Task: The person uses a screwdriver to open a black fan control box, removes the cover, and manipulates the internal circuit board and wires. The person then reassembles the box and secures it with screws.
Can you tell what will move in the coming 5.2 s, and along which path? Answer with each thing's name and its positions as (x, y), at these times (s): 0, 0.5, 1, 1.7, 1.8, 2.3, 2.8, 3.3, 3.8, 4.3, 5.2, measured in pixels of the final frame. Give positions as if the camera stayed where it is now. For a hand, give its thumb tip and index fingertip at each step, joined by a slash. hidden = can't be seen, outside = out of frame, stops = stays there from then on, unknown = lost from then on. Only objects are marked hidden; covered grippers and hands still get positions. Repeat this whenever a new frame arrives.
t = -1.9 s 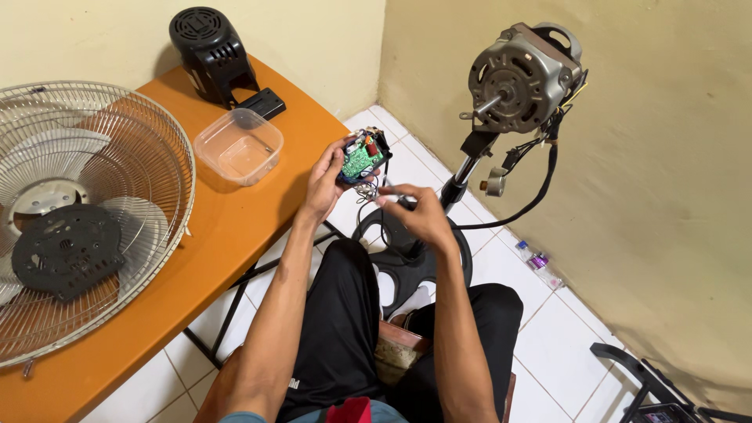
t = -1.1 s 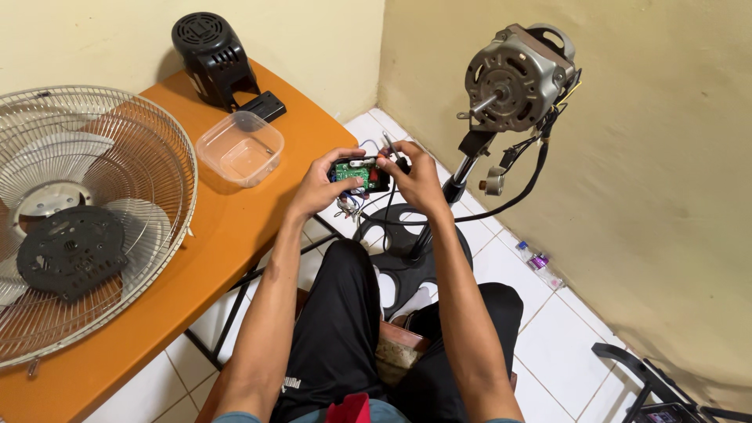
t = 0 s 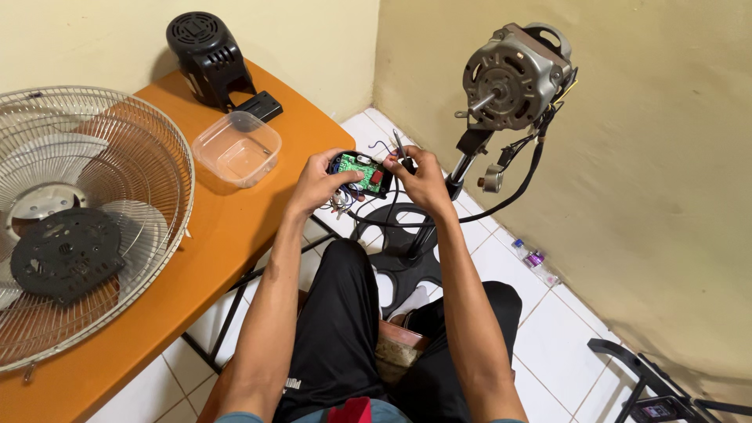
black-handled screwdriver: (404, 156) (413, 155) (415, 154) (413, 158) (420, 162) (397, 189) (405, 171) (403, 165) (407, 177) (396, 182) (397, 181)
left hand: (360, 175)/(362, 160) (343, 170)/(366, 146) (338, 167)/(365, 142) (355, 162)/(370, 150) (357, 165)/(366, 149) (358, 167)/(364, 146) (361, 173)/(368, 154) (356, 156)/(368, 159) (351, 152)/(363, 154) (347, 154)/(362, 158) (367, 173)/(366, 159)
right hand: (382, 160)/(389, 160) (390, 157)/(392, 148) (394, 155)/(396, 145) (394, 156)/(399, 145) (400, 162)/(416, 140) (389, 196)/(394, 187) (389, 171)/(391, 161) (401, 165)/(402, 159) (400, 179)/(404, 167) (391, 184)/(393, 171) (395, 185)/(395, 181)

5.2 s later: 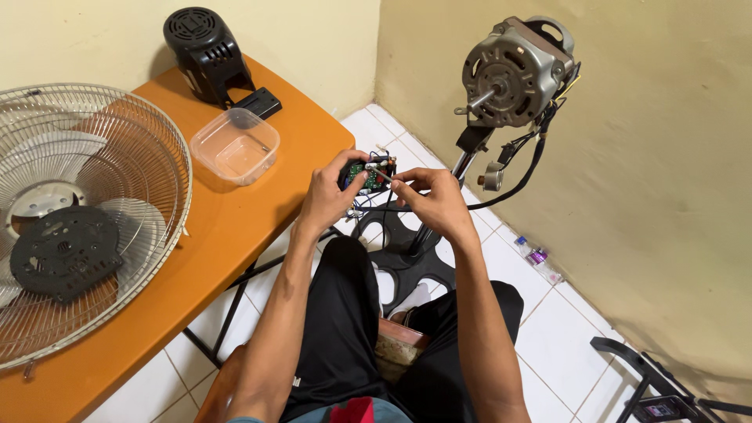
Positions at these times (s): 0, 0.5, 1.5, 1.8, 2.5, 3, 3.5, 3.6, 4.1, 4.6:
black control box with green circuit board: (368, 176) (370, 177) (375, 178) (377, 175) (396, 175) (392, 173) (396, 190) (398, 190) (413, 181) (405, 183)
black-handled screwdriver: (397, 181) (405, 183) (407, 185) (423, 185) (430, 212) (438, 207) (435, 194) (439, 195) (460, 190) (454, 186)
left hand: (366, 173)/(365, 158) (370, 172)/(369, 162) (374, 171)/(373, 155) (374, 176)/(374, 159) (388, 188)/(394, 163) (379, 182)/(388, 152) (392, 200)/(400, 168) (394, 201)/(400, 166) (388, 197)/(385, 166) (405, 186)/(403, 167)
right hand: (394, 185)/(395, 181) (397, 191)/(396, 175) (400, 185)/(414, 179) (411, 189)/(424, 180) (421, 213)/(432, 207) (430, 209)/(440, 204) (408, 191)/(418, 190) (409, 188)/(421, 189) (425, 182)/(440, 185) (420, 182)/(432, 181)

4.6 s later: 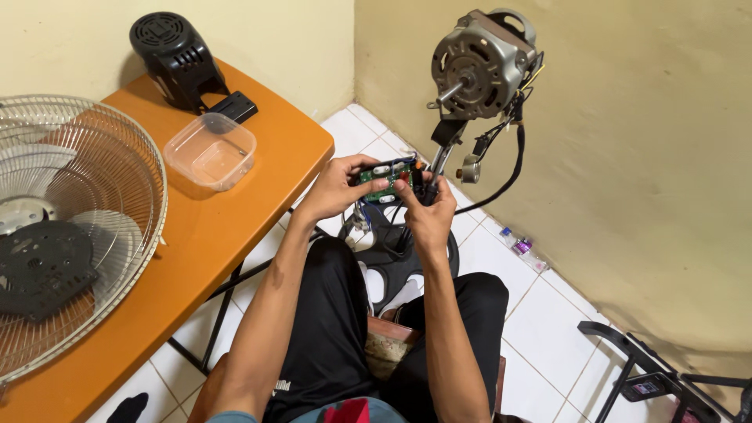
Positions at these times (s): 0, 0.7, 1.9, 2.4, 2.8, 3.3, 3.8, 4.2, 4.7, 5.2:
black control box with green circuit board: (385, 182) (407, 200) (410, 192) (411, 191) (412, 189) (410, 189) (401, 189) (406, 186) (403, 186) (414, 190)
black-handled screwdriver: (434, 183) (457, 203) (431, 223) (429, 219) (430, 219) (430, 218) (431, 232) (426, 220) (431, 225) (430, 213)
left hand: (385, 185)/(383, 167) (421, 195)/(422, 180) (420, 194)/(416, 168) (420, 190)/(414, 162) (419, 191)/(414, 163) (419, 196)/(412, 167) (410, 192)/(397, 163) (414, 188)/(402, 159) (410, 188)/(398, 160) (421, 191)/(411, 163)
right hand: (400, 181)/(413, 179) (436, 193)/(442, 188) (421, 224)/(424, 213) (428, 216)/(417, 214) (429, 212)/(417, 210) (422, 221)/(430, 207) (434, 215)/(411, 207) (423, 207)/(411, 200) (432, 207)/(412, 208) (424, 220)/(430, 212)

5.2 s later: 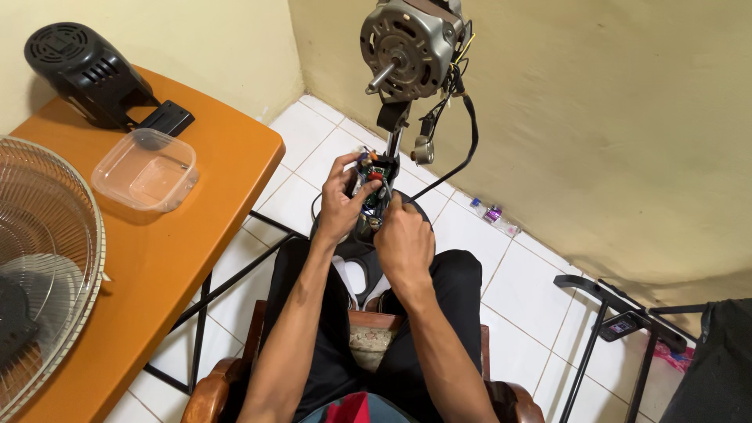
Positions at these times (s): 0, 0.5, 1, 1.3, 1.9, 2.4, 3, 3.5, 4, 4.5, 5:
black control box with green circuit board: (372, 182) (356, 179) (356, 176) (349, 173) (350, 172) (351, 173) (362, 176) stops
left hand: (379, 183)/(365, 155) (365, 182)/(347, 152) (359, 179)/(344, 148) (355, 178)/(342, 152) (356, 177)/(340, 147) (357, 177)/(341, 149) (370, 184)/(356, 153) (363, 170)/(342, 143) (363, 172)/(342, 144) (365, 175)/(343, 147) (366, 178)/(348, 148)
right hand: (387, 212)/(392, 202) (394, 206)/(379, 201) (387, 209)/(379, 188) (382, 202)/(373, 197) (375, 199)/(384, 184) (377, 203)/(387, 188) (397, 189)/(389, 180) (396, 196)/(403, 189) (390, 196)/(399, 184) (394, 194)/(395, 193) (389, 198)/(396, 191)

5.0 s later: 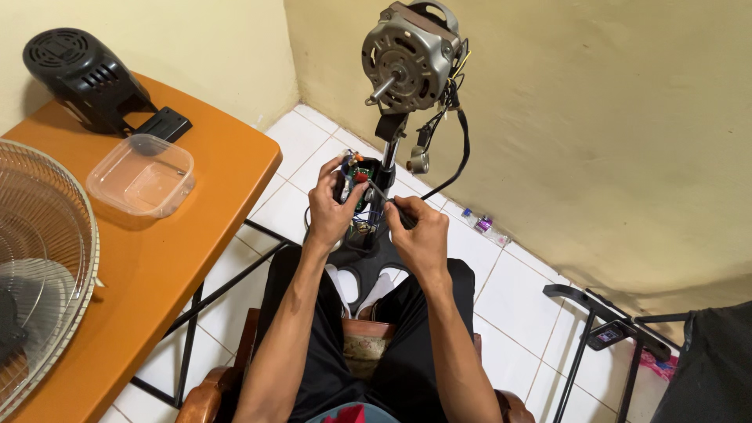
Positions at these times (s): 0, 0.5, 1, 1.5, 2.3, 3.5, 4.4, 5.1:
black-handled screwdriver: (394, 206) (388, 204) (396, 202) (395, 200) (394, 201) (393, 202) (393, 201) (378, 186)
right hand: (387, 205)/(394, 198) (383, 206)/(391, 193) (389, 204)/(398, 186) (395, 209)/(401, 193) (390, 211)/(401, 196) (388, 211)/(402, 191) (393, 210)/(398, 197) (366, 185)/(376, 181)

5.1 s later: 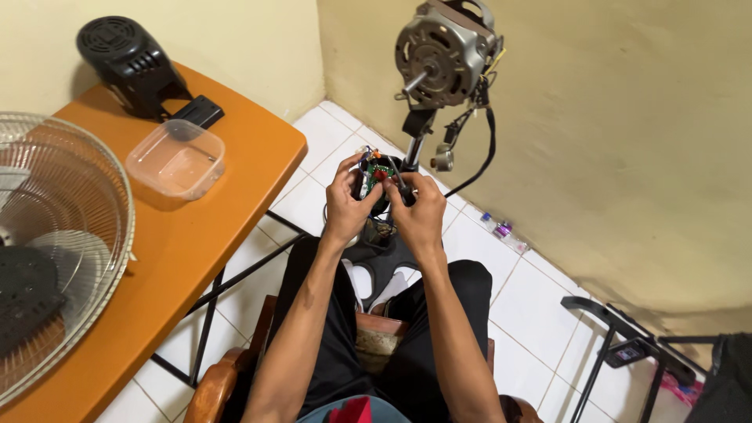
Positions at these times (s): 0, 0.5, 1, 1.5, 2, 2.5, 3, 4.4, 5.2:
black control box with green circuit board: (376, 183) (370, 186) (373, 192) (374, 195) (379, 201) (380, 213) (385, 217) (289, 215) (225, 245)
black-handled screwdriver: (401, 183) (395, 185) (426, 191) (424, 194) (425, 198) (419, 192) (421, 188) (335, 176) (234, 155)
left hand: (382, 186)/(365, 153) (377, 190)/(360, 158) (374, 190)/(365, 161) (372, 185)/(371, 162) (379, 178)/(379, 167) (370, 171)/(384, 180) (390, 187)/(394, 181) (276, 174)/(289, 178) (205, 205)/(218, 208)
right hand: (388, 182)/(398, 178) (385, 186)/(391, 180) (411, 185)/(402, 192) (409, 188)/(400, 193) (410, 191)/(402, 198) (399, 190)/(398, 186) (401, 182)/(396, 181) (312, 181)/(311, 183) (215, 162)/(220, 164)

